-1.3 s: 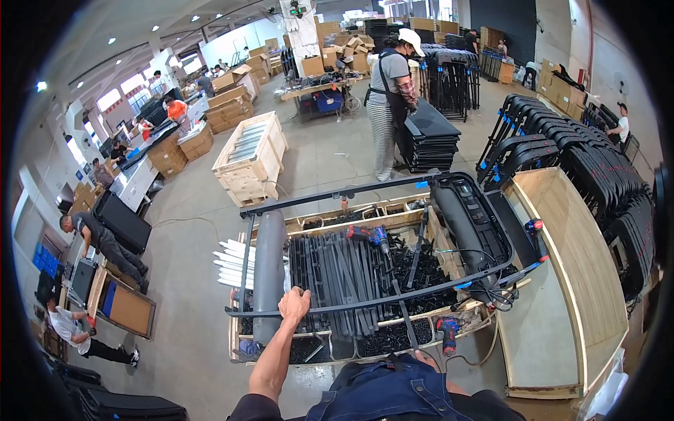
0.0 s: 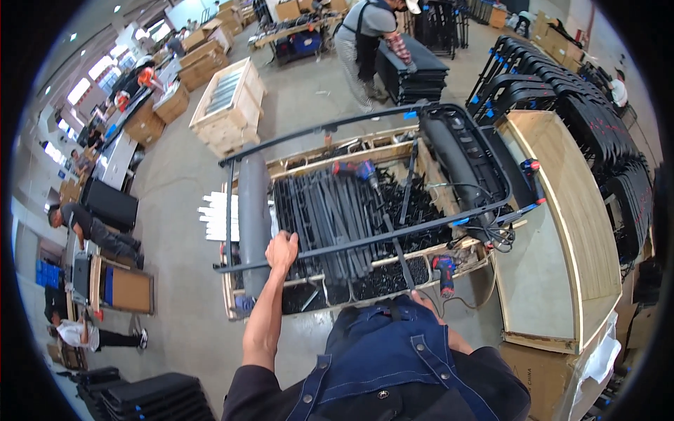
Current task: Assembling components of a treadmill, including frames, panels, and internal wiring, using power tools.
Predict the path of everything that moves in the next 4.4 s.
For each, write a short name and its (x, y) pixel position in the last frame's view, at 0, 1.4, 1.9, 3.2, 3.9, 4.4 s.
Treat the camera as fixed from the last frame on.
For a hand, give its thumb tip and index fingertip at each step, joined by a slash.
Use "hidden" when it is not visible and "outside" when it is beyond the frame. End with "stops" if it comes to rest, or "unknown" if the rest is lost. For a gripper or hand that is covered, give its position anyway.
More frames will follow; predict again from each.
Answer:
flat black metal bar: (399, 256) (397, 257) (399, 254) (354, 196) (342, 179) (332, 196)
dark grey treadmill deck with belt: (415, 55) (415, 55) (415, 55) (415, 55) (319, 152) (329, 157)
left hand: (294, 235)/(288, 239) (292, 239)/(286, 243) (294, 235)/(287, 239) (308, 210)/(292, 196) (300, 211)/(300, 211) (269, 196)/(277, 190)
right hand: (413, 293)/(408, 305) (412, 294)/(406, 307) (418, 295)/(414, 308) (387, 254)/(386, 235) (356, 201)/(355, 190) (334, 206)/(338, 193)

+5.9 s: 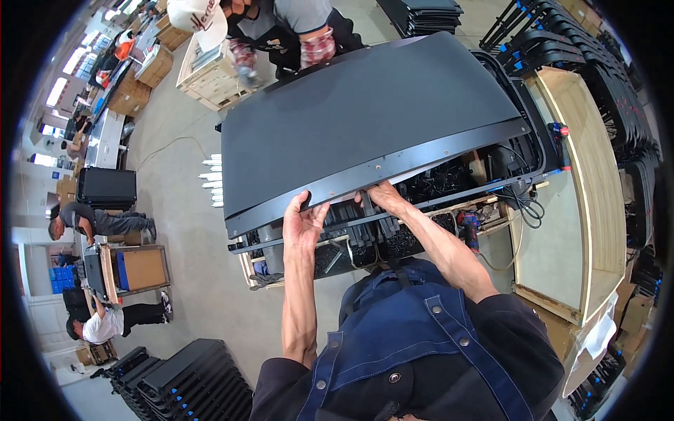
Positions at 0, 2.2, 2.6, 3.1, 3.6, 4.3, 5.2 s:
dark grey treadmill deck with belt: (363, 126) (360, 147) (387, 145) (355, 145) (350, 146) stops
black pneumatic screwdriver: hidden hidden hidden (539, 192) (539, 192) (538, 202) (542, 239)
left hand: (304, 192)/(308, 191) (280, 241)/(289, 226) (275, 243)/(285, 233) (277, 240)/(290, 236) (376, 300)/(372, 301) (365, 297)/(365, 301) (323, 266)/(322, 267)
right hand: (358, 178)/(354, 183) (513, 188)/(517, 165) (510, 185)/(511, 169) (529, 180)/(531, 168) (524, 206)/(532, 203) (540, 198)/(540, 199) (557, 227)/(556, 204)

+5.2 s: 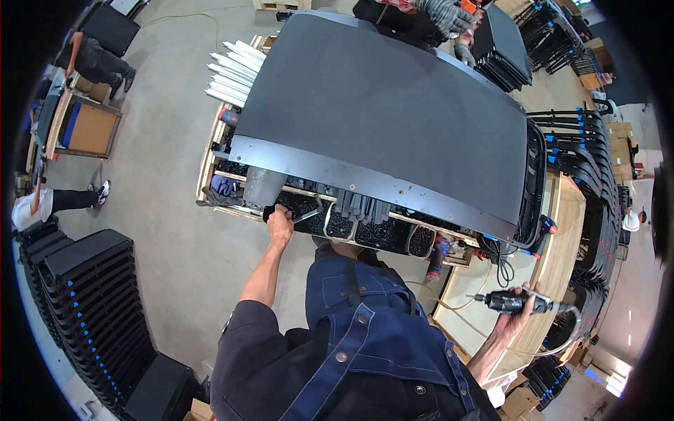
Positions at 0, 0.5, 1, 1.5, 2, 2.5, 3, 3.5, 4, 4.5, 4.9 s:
black pneumatic screwdriver: (513, 302) (460, 238) (475, 237) (487, 211) (445, 186) (442, 192) (442, 189) (432, 179) (452, 185) (449, 199) (449, 199)
L-shaped metal socket wrench: (306, 216) (306, 216) (306, 216) (306, 216) (306, 216) (306, 216) (306, 216) (306, 216) (306, 216) (311, 209) (314, 204)
left hand: (289, 213)/(287, 213) (365, 240)/(368, 232) (409, 244)/(407, 234) (402, 188)/(414, 192) (357, 183)/(358, 185) (362, 182)/(363, 182) (362, 181)/(363, 183) (361, 181)/(363, 187) (360, 186)/(360, 184) (326, 212)/(319, 207) (317, 210)/(316, 214)
right hand: (531, 301)/(536, 283) (482, 227)/(482, 204) (491, 224)/(490, 207) (458, 204)/(476, 181) (411, 201)/(412, 180) (411, 202)/(415, 176) (411, 198)/(415, 175) (405, 190)/(407, 171) (423, 192)/(432, 156) (388, 234)/(387, 230) (349, 235)/(348, 228)

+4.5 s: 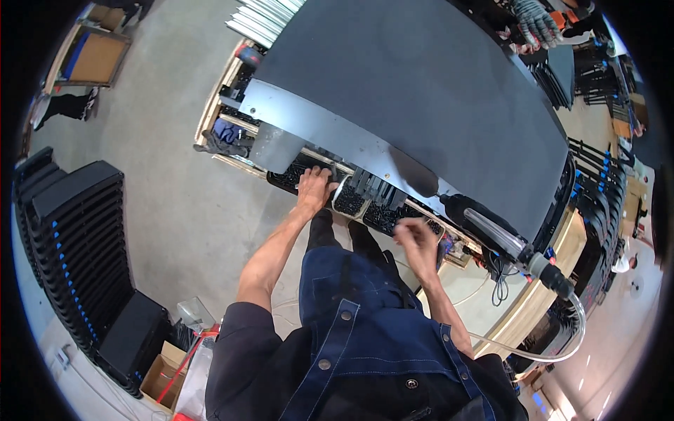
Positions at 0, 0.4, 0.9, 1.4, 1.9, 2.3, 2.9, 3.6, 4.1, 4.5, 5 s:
black pneumatic screwdriver: (493, 229) (493, 229) (493, 229) (493, 229) (493, 229) (493, 229) (495, 211) (494, 218) (492, 220) (497, 216) (493, 205)
L-shaped metal socket wrench: (320, 180) (324, 175) (325, 256) (363, 270) (388, 238) (373, 274) (404, 224) (406, 219) (410, 220) (412, 217) (373, 201)
left hand: (333, 183)/(326, 176) (326, 183)/(323, 186) (319, 219)/(328, 221) (372, 231)/(372, 225) (395, 246)/(395, 237) (402, 235)/(393, 229) (423, 178)/(419, 183) (424, 186)/(423, 173) (424, 185)/(423, 174) (426, 183)/(426, 173) (405, 189)/(406, 187)
right hand: (401, 229)/(401, 223) (353, 212)/(353, 204) (354, 211)/(351, 205) (393, 226)/(383, 219) (413, 240)/(404, 234) (409, 239)/(403, 235) (464, 225)/(486, 172) (467, 225)/(488, 201) (460, 227)/(485, 201) (463, 222)/(488, 198) (466, 204)/(492, 175)

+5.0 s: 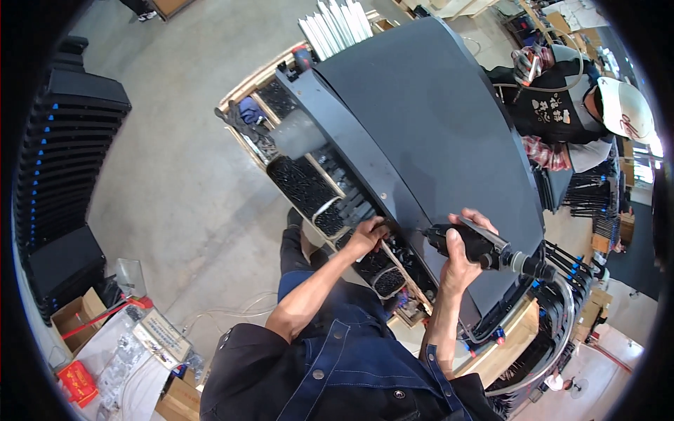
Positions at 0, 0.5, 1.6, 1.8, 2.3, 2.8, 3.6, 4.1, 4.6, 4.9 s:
black pneumatic screwdriver: (472, 244) (485, 257) (446, 353) (443, 340) stops
orange pneumatic screwdriver: hidden hidden (420, 316) (420, 316) (420, 316) hidden hidden (416, 314) (411, 329) (413, 368)
L-shaped metal socket wrench: (351, 228) (323, 206) hidden hidden hidden (300, 186) stops
left hand: (384, 227)/(386, 226) (322, 191)/(324, 180) (388, 200)/(390, 207) (387, 198)/(387, 209) (365, 194)/(361, 191) (301, 119)/(323, 128) (295, 105)/(315, 115) (298, 253)/(289, 255) (320, 243)/(311, 245) (310, 214)/(308, 212)
right hand: (448, 238)/(477, 220) (470, 246)/(492, 241) (436, 342)/(436, 345) (432, 331)/(435, 333) (429, 341)/(425, 339) (429, 333)/(428, 330) (417, 332)/(414, 330) (408, 321)/(413, 320) (404, 329)/(408, 329) (418, 368)/(417, 365)

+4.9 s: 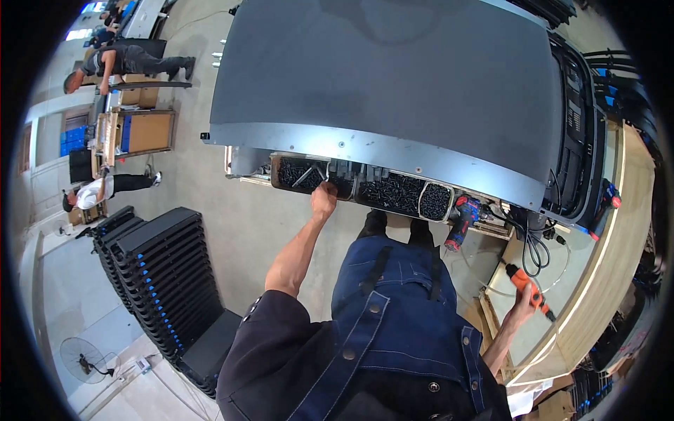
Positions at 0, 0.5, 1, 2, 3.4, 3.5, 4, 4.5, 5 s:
orange pneumatic screwdriver: (526, 286) (494, 313) (480, 303) (473, 278) (581, 237) (581, 230) (595, 199) (598, 188) (592, 197)
left hand: (334, 189)/(333, 188) (397, 200)/(393, 184) (392, 198)/(391, 192) (389, 199)/(400, 201) (524, 200)/(529, 216) (518, 209)/(524, 224) (494, 222)/(499, 235) (493, 213)/(493, 231) (496, 224)/(494, 241)
right hand: (530, 285)/(531, 281) (515, 314)/(511, 304) (500, 296)/(497, 288) (484, 271)/(496, 257) (563, 219)/(584, 208) (559, 212)/(580, 198) (570, 183)/(584, 172) (574, 178)/(586, 168) (570, 185)/(583, 173)

